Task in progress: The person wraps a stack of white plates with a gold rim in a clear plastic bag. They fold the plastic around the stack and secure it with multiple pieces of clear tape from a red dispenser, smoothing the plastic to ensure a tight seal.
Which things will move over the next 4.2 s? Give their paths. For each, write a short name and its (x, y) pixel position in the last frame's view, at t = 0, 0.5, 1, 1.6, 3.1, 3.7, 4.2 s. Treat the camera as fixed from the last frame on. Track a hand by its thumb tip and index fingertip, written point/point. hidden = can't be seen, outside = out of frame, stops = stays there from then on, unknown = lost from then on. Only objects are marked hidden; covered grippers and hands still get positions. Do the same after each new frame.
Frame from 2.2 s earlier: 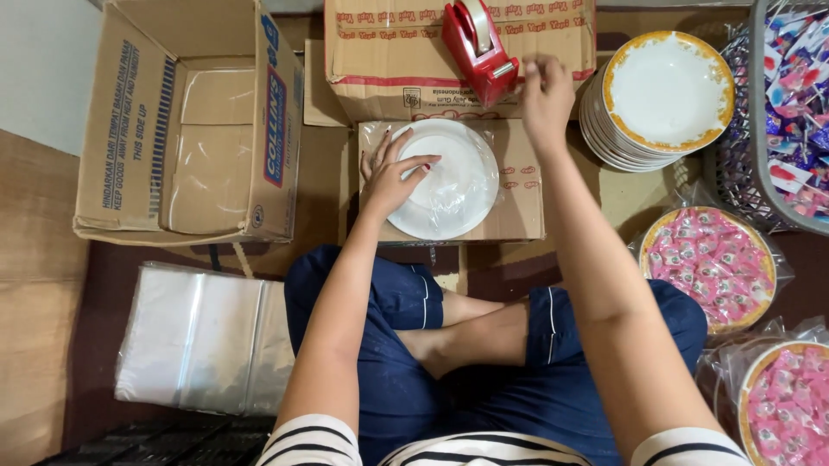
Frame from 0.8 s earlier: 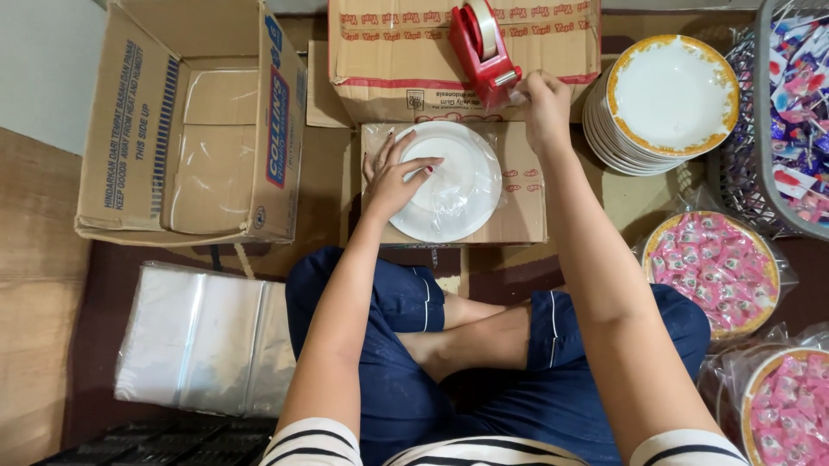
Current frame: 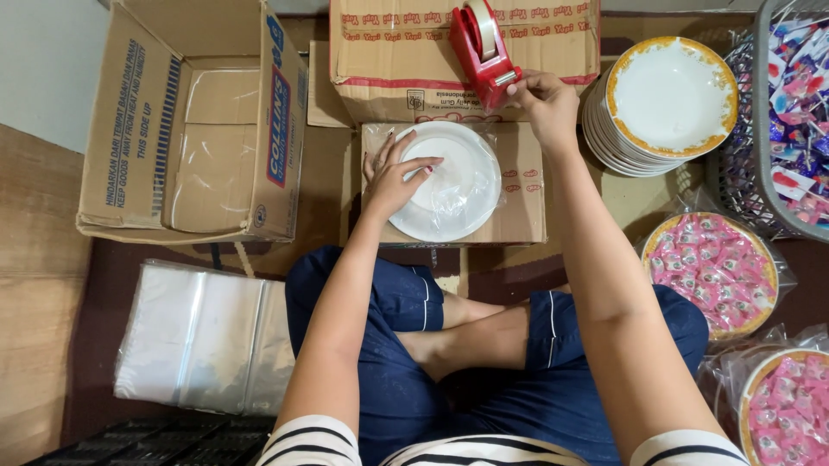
white plate: (440, 181) (440, 181) (475, 199) (483, 196) (476, 184) stops
clear plastic bag: (435, 179) (436, 181) (479, 193) (488, 194) (479, 186) stops
piece of clear tape: (506, 84) (503, 128) (499, 167) hidden hidden hidden hidden
left hand: (432, 170)/(439, 165) (431, 170)/(442, 163) (479, 183)/(483, 130) (479, 174)/(482, 122) (421, 181)/(420, 183) (480, 184)/(474, 154) (464, 198)/(472, 177)
right hand: (512, 90)/(514, 91) (516, 133)/(519, 128) (501, 181)/(520, 145) (488, 181)/(525, 128) (491, 173)/(537, 138) (494, 174)/(543, 140) (499, 178)/(551, 146)

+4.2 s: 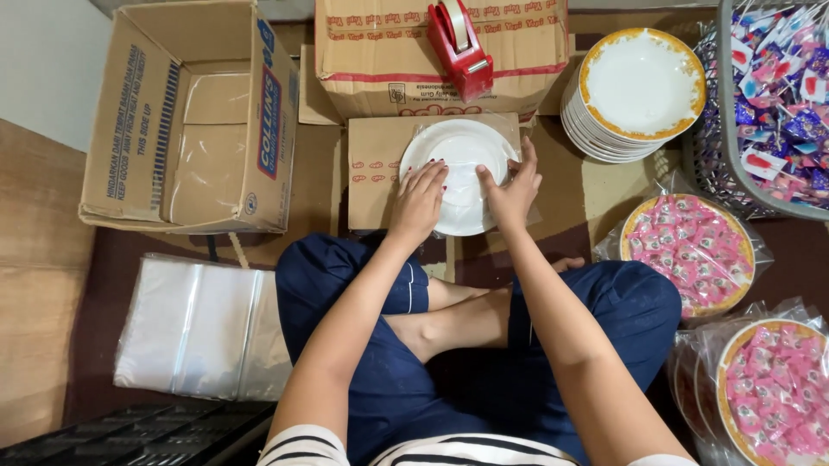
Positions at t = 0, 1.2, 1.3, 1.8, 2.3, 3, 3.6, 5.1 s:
left hand: (442, 188)/(449, 169) (452, 187)/(458, 173) (453, 187)/(458, 173) (452, 187)/(457, 173) (449, 188)/(465, 176) (449, 188)/(467, 176) (454, 182)/(468, 167) (412, 184)/(404, 162)
right hand: (477, 169)/(525, 136) (485, 156)/(471, 156) (483, 157)/(469, 157) (485, 165)/(471, 162) (494, 163)/(477, 151) (486, 161)/(468, 154) (490, 157)/(479, 137) (482, 164)/(485, 141)

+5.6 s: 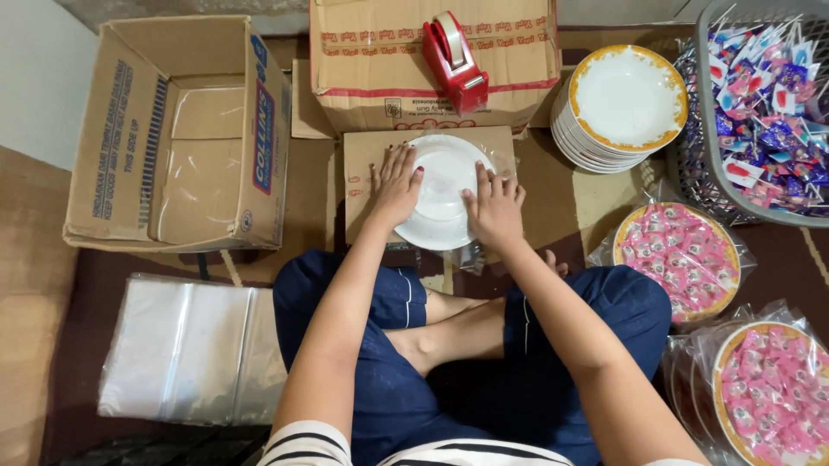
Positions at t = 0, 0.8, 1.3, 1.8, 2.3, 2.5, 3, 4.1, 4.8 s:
piece of clear tape: hidden hidden (473, 74) (477, 84) (480, 89) (481, 90) (486, 97) (444, 178) (439, 185)
left hand: (420, 167)/(412, 149) (431, 224)/(407, 169) stops
right hand: (463, 192)/(476, 164) (491, 97)/(495, 74) (477, 70)/(479, 83) (494, 65)/(490, 73) (486, 87)/(484, 91) (478, 91)/(481, 95) (488, 100)/(488, 101) (453, 192)/(454, 187) (446, 193)/(466, 174)

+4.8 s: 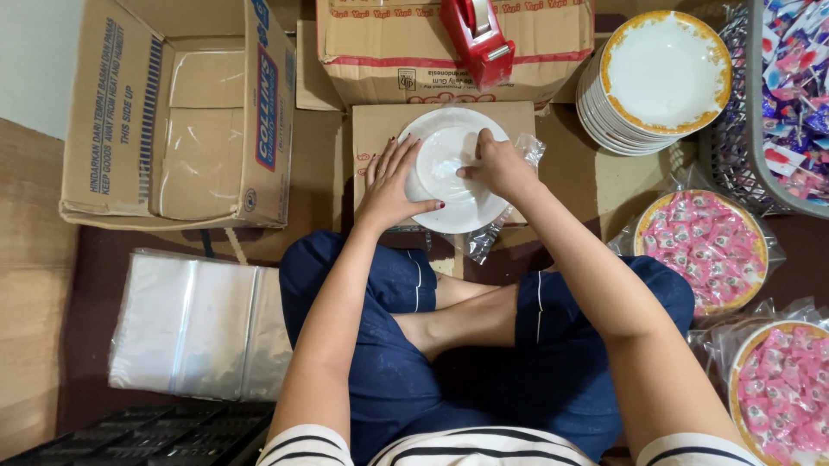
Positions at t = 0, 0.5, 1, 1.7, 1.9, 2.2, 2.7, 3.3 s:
white plate: (453, 171) (457, 171) (459, 170) (470, 180) (467, 183) (467, 183) (465, 181) (460, 179)
left hand: (446, 207)/(421, 143) (447, 208)/(422, 143) (463, 210)/(469, 172) (451, 204)/(446, 157) (451, 206)/(438, 157) (446, 206)/(421, 153) (446, 195)/(421, 140) (403, 168)/(400, 161)
right hand: (461, 178)/(483, 159) (484, 185)/(501, 164) (537, 174)/(540, 164) (537, 178)/(544, 165) (525, 166)/(532, 151) (499, 143)/(499, 130) (493, 151)/(496, 131) (496, 159)/(508, 143)

